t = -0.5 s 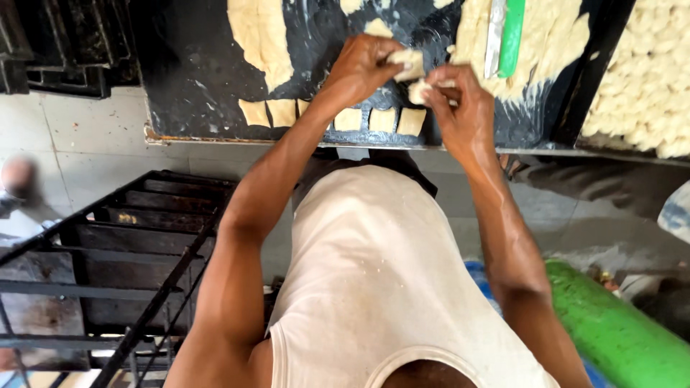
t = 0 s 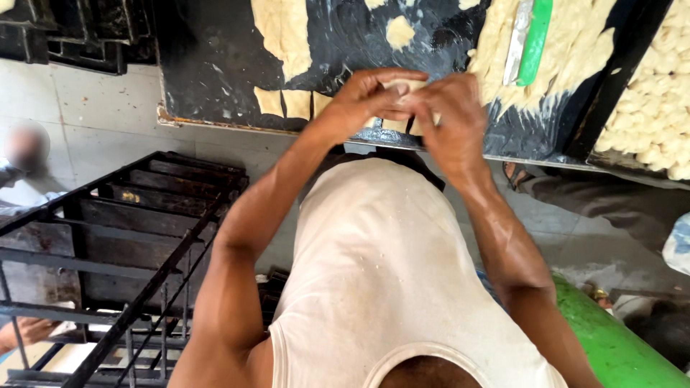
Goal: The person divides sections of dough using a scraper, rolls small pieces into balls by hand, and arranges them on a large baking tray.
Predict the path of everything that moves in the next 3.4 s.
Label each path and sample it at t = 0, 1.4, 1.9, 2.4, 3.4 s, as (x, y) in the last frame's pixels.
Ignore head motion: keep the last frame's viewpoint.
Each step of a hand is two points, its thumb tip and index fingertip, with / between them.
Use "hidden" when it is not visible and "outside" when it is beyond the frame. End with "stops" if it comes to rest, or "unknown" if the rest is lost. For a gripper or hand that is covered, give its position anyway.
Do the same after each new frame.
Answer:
square dough piece: (418, 126) (418, 126) (360, 117) (295, 107) (329, 82)
left hand: (406, 92)/(423, 75) (489, 88)/(504, 84) (412, 112)/(421, 102) (297, 111)/(292, 85) (328, 89)/(342, 63)

